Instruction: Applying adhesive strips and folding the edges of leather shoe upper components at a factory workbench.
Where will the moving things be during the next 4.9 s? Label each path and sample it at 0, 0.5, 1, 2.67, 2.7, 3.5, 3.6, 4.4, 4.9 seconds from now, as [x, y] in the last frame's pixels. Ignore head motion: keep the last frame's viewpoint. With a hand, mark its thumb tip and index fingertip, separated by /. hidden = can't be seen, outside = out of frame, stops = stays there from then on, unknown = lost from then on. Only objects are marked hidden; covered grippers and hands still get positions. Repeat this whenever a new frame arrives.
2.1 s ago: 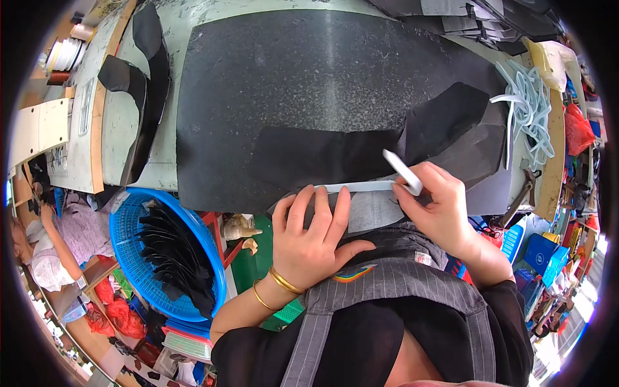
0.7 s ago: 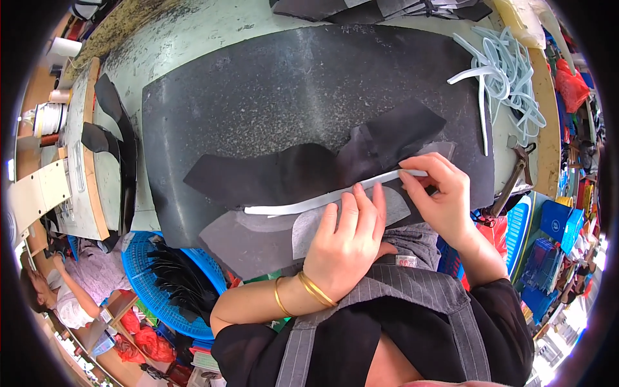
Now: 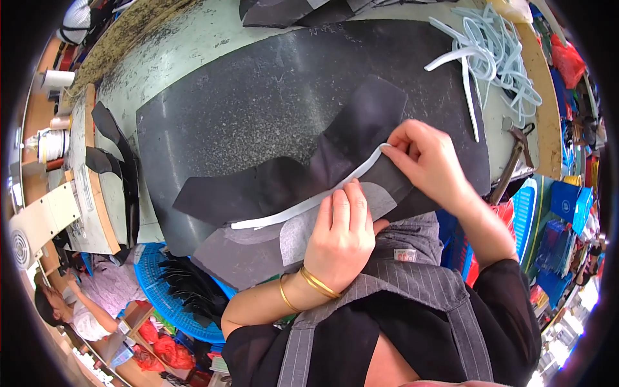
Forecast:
black leather shoe upper with grey lining: [309, 198] [308, 180] [320, 201] [323, 220] [326, 214] [327, 217] [321, 216] [339, 217] [338, 215]
pale blue adhesive strip: [319, 198] [252, 198] hidden hidden hidden [385, 168] [385, 168] hidden hidden
left hand: [376, 222]/[353, 185] [328, 222]/[331, 190] [297, 211]/[294, 201] [355, 229]/[361, 205] [357, 227]/[367, 201] [376, 176]/[363, 176] [371, 168]/[358, 181] [383, 203]/[391, 177] [413, 199]/[405, 160]
right hand: [385, 152]/[395, 147] [346, 176]/[318, 137] [359, 208]/[344, 182] [412, 196]/[405, 175] [425, 179]/[422, 156] [416, 177]/[414, 162] [402, 209]/[397, 185] [423, 146]/[417, 146] [410, 139]/[421, 122]

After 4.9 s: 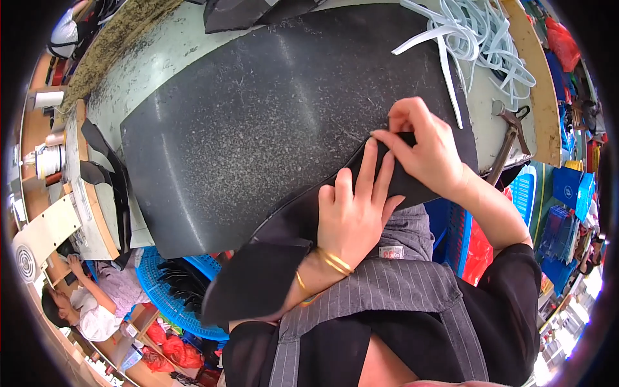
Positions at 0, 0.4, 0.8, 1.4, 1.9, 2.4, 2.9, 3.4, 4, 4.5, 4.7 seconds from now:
black leather shoe upper with grey lining: [309, 213] [303, 209] [288, 199] [305, 206] [306, 214] [296, 216] [300, 210] [115, 208] [108, 197] stops
black leather shoe upper with grey lining: hidden hidden hidden hidden hidden hidden hidden outside outside hidden [281, 108]
pale blue adhesive strip: hidden hidden hidden hidden hidden hidden hidden hidden [448, 37] [516, 43] [493, 68]
left hand: [391, 194]/[379, 153] [321, 243]/[329, 219] [230, 244]/[209, 207] [217, 218]/[218, 203] [213, 216]/[216, 200] [206, 233]/[210, 215] [279, 257]/[273, 224] [125, 193]/[127, 187] outside unknown
right hand: [383, 130]/[394, 111] [363, 219]/[355, 176] [283, 264]/[267, 214] [270, 232]/[254, 211] [265, 233]/[235, 203] [253, 243]/[228, 203] [316, 241]/[297, 232] [328, 170]/[322, 153] [474, 41]/[471, 31] [506, 49]/[494, 44] [492, 48]/[476, 44]

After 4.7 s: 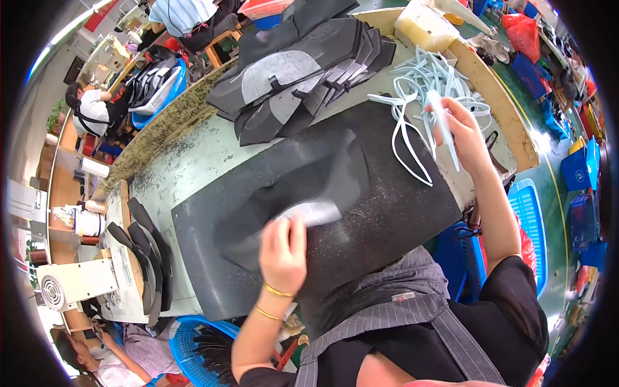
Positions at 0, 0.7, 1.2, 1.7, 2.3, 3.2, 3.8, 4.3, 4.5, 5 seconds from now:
black leather shoe upper with grey lining: [300, 198] [320, 237] [311, 234] [304, 243] [311, 244] [299, 250] [299, 253] [298, 253] [297, 255] [301, 242]
pale blue adhesive strip: [442, 121] [471, 173] [402, 221] [332, 259] [309, 277] [304, 253] [307, 255] [312, 253] [310, 255] [306, 245]
left hand: [290, 227]/[286, 217] [395, 117]/[400, 109] [318, 261]/[309, 248] [299, 288]/[291, 273] [301, 305]/[295, 294] [314, 285]/[308, 266] [366, 274]/[330, 242] [367, 262]/[333, 231] [360, 258]/[333, 234] [337, 261]/[334, 238]
right hand: [436, 106]/[425, 109] [530, 238]/[525, 229] [540, 173]/[531, 155] [313, 269]/[307, 266] [295, 282]/[293, 277] [322, 248]/[314, 242] [338, 229]/[341, 221] [352, 209]/[355, 199] [352, 203]/[356, 197] [297, 225]/[290, 203]

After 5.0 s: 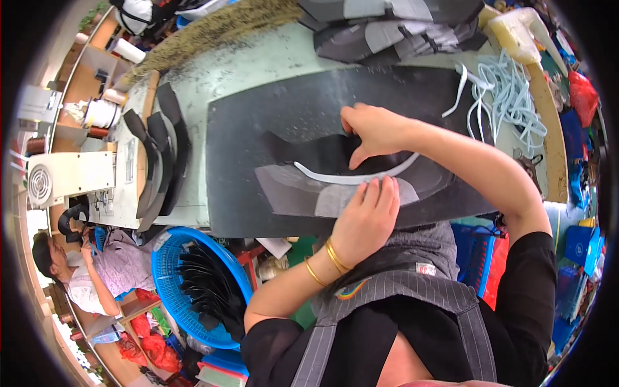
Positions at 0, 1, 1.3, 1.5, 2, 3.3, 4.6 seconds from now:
black leather shoe upper with grey lining: [353, 174] [362, 189] [360, 192] [358, 197] [359, 197] [354, 202] [369, 203]
left hand: [383, 207]/[389, 181] [338, 160]/[341, 149] [334, 195]/[336, 186] [335, 202]/[339, 187] [345, 229]/[354, 212] [415, 199]/[400, 189] [408, 209]/[415, 181]
right hand: [351, 157]/[351, 132] [384, 200]/[382, 193] [391, 203]/[380, 175] [385, 209]/[375, 185] [384, 219]/[374, 202] [426, 175]/[428, 158] [427, 157]/[439, 141]

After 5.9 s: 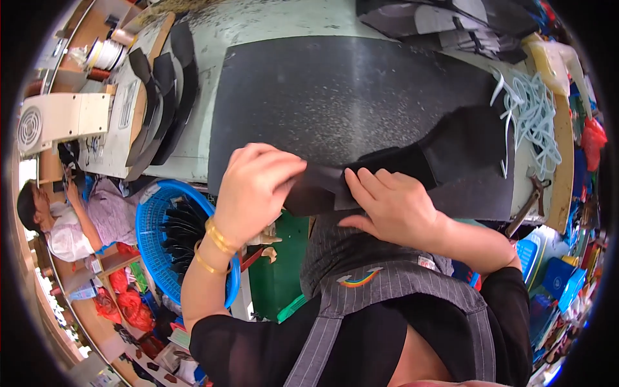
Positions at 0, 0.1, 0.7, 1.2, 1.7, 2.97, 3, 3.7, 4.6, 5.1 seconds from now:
black leather shoe upper with grey lining: [387, 169] [394, 168] [387, 183] [387, 185] [383, 189] [368, 178] [370, 175] [175, 94] stops
black leather shoe upper with grey lining: [455, 8] [455, 8] [455, 8] [455, 8] [455, 8] [455, 8] [455, 8] [455, 8] outside outside
pale blue adhesive strip: hidden hidden hidden hidden hidden hidden hidden [498, 89] [503, 48] [540, 67]
left hand: [294, 190]/[307, 161] [294, 163]/[297, 147] [305, 175]/[301, 159] [285, 161]/[296, 150] [281, 164]/[297, 151] [363, 216]/[368, 194] [363, 212]/[369, 193] [328, 29]/[328, 11] [419, 6]/outside [338, 45]/[353, 22]
right hand: [349, 220]/[352, 174] [348, 201]/[348, 172] [346, 205]/[341, 191] [337, 204]/[334, 184] [330, 202]/[315, 160] [388, 223]/[378, 207] [388, 220]/[379, 204] [484, 99]/[492, 107] [501, 34]/[496, 37] [543, 67]/[538, 56]

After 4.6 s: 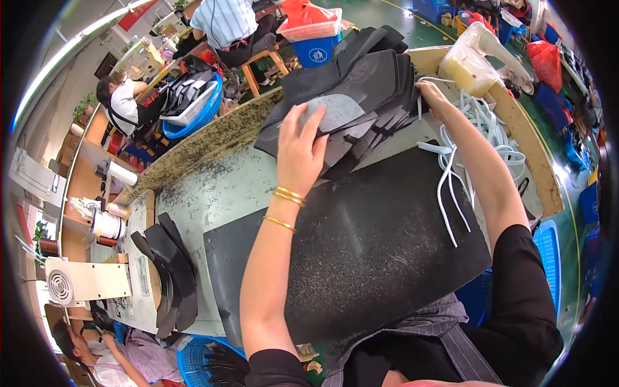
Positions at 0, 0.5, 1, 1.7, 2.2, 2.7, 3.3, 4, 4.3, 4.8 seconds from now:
black leather shoe upper with grey lining: [334, 102] [257, 191] [339, 291] [345, 297] [342, 298] [342, 300] [340, 297] [334, 303] [337, 298] [344, 303]
pale blue adhesive strip: [422, 92] [451, 104] [363, 310] [345, 328] [339, 306] [336, 310] [336, 305] [340, 307] [340, 302] hidden
left hand: [321, 137]/[320, 109] [266, 238]/[266, 219] [337, 336]/[331, 319] [330, 343]/[310, 329] [358, 340]/[320, 320] [356, 341]/[321, 325] [364, 339]/[343, 309] [396, 326]/[370, 290] [377, 318]/[367, 292] [320, 299]/[318, 292]
right hand: [413, 80]/[410, 87] [453, 102]/[445, 91] [340, 311]/[334, 308] [318, 323]/[317, 321] [350, 304]/[345, 301] [347, 312]/[342, 310] [376, 293]/[372, 289] [391, 274]/[393, 266] [389, 266]/[399, 246] [369, 312]/[367, 307]

